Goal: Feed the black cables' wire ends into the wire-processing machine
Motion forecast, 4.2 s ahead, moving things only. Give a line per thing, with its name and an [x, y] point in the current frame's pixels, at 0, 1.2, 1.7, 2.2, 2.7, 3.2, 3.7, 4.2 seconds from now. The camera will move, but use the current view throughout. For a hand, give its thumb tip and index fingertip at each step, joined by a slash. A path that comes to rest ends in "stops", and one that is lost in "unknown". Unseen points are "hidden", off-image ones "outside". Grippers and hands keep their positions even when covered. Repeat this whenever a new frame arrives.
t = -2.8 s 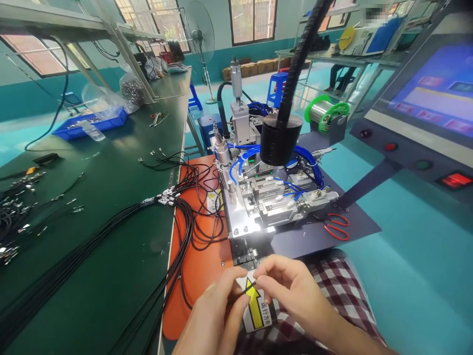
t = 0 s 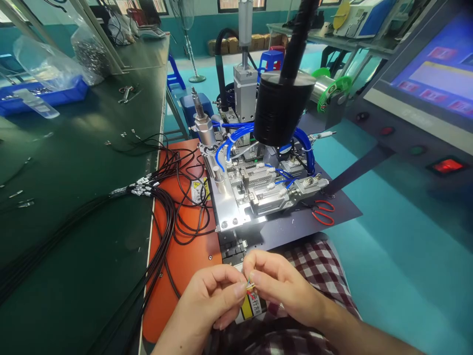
left hand: [249, 283]/[246, 299] [245, 278]/[240, 296] [247, 276]/[246, 285] [245, 270]/[244, 275] [244, 270]/[244, 273] [245, 270]/[243, 276] [245, 268]/[244, 274] [239, 262]/[243, 259]
right hand: [247, 272]/[250, 284] [244, 272]/[248, 281] [246, 262]/[253, 272] [244, 266]/[249, 270] [243, 264]/[248, 269] [243, 264]/[248, 271] [244, 260]/[245, 266] [249, 244]/[255, 253]

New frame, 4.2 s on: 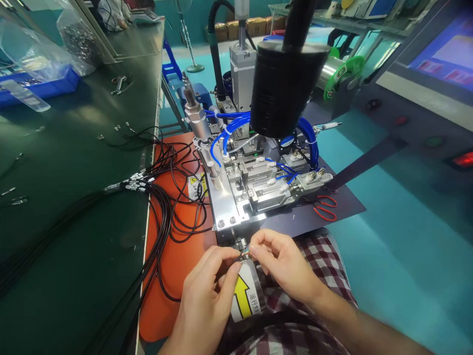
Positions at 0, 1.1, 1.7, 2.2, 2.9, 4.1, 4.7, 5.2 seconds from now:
black cable with stripped wires: [166, 293] [169, 282] stops
left hand: [237, 262]/[242, 259] [227, 255]/[242, 242] [228, 255]/[242, 242] stops
right hand: [248, 243]/[254, 252] [245, 234]/[253, 246] [248, 237]/[253, 244] [251, 237]/[253, 245] [248, 236]/[253, 246] [249, 237]/[251, 243] stops

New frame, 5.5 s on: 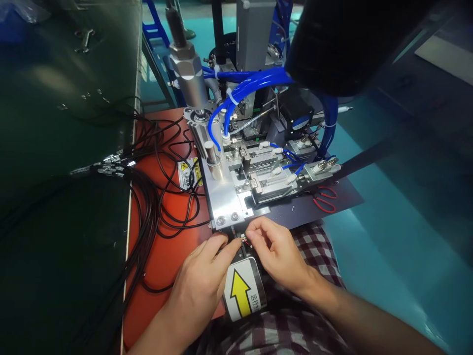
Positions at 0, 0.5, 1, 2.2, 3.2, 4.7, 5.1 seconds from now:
black cable with stripped wires: [153, 289] [153, 288] [153, 288] [153, 287] [152, 289] [149, 286] [149, 279]
left hand: [227, 255]/[242, 240] [228, 254]/[242, 241] [231, 254]/[243, 240] [219, 261]/[237, 241] [218, 259]/[240, 240] [192, 288]/[195, 255] [191, 288]/[197, 253]
right hand: [250, 231]/[249, 240] [246, 243]/[248, 250] [251, 235]/[253, 245] [245, 226]/[252, 243] [245, 227]/[251, 241] [243, 230]/[246, 238] [271, 232]/[262, 241]

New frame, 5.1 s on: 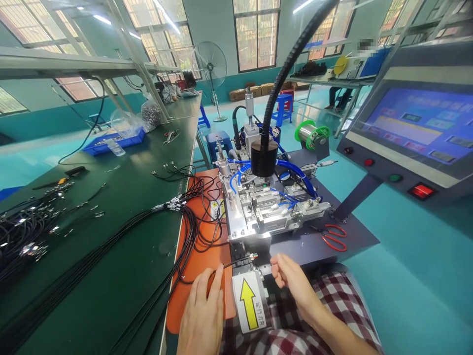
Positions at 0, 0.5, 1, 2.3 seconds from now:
black cable with stripped wires: [188, 282] [217, 228] [209, 233] [203, 261]
bundle of black cables: [184, 251] [178, 254] [173, 263] [166, 264]
left hand: [216, 293]/[221, 267] [216, 247]/[224, 232] [172, 279]/[182, 267] [127, 291]/[145, 275]
right hand: [278, 256]/[273, 268] [288, 279]/[289, 292] [282, 280]/[287, 296] unknown

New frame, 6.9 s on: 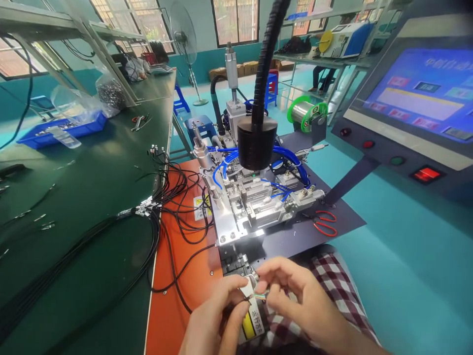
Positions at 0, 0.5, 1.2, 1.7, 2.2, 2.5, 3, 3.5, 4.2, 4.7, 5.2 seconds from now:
black cable with stripped wires: [181, 296] [182, 292] [181, 295] [181, 290] [180, 285] stops
left hand: [247, 301]/[253, 286] [245, 299]/[249, 273] [242, 295]/[239, 271] [245, 283]/[243, 295] [242, 285]/[242, 294] [242, 286]/[243, 297] [244, 291]/[243, 303] [243, 296]/[243, 307] [252, 294]/[248, 306] [243, 281]/[241, 293] [241, 281]/[242, 292]
right hand: [260, 290]/[258, 283] [250, 290]/[254, 292] [243, 294]/[248, 297] [246, 300]/[249, 304] [244, 291]/[250, 292] [247, 289]/[252, 292] [251, 309]/[254, 308] [252, 311]/[254, 312] [250, 287]/[256, 297] [244, 290]/[248, 293] [242, 285]/[248, 289]

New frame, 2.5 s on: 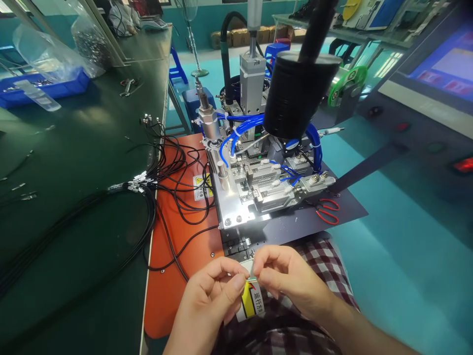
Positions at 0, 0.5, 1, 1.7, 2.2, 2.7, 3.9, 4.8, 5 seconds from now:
left hand: [247, 272]/[246, 281] [249, 276]/[246, 287] [249, 282]/[246, 291] [257, 280]/[250, 290] [246, 266]/[244, 277] [244, 266]/[244, 275] [253, 267]/[245, 275] [234, 253]/[248, 244] [232, 254]/[247, 242]
right hand: [254, 275]/[256, 277] [257, 296]/[258, 293] [259, 299]/[259, 298] [255, 273]/[261, 283] [247, 274]/[250, 277] [246, 270]/[251, 273] [253, 260]/[256, 274] [250, 235]/[256, 246] [251, 235]/[257, 246]

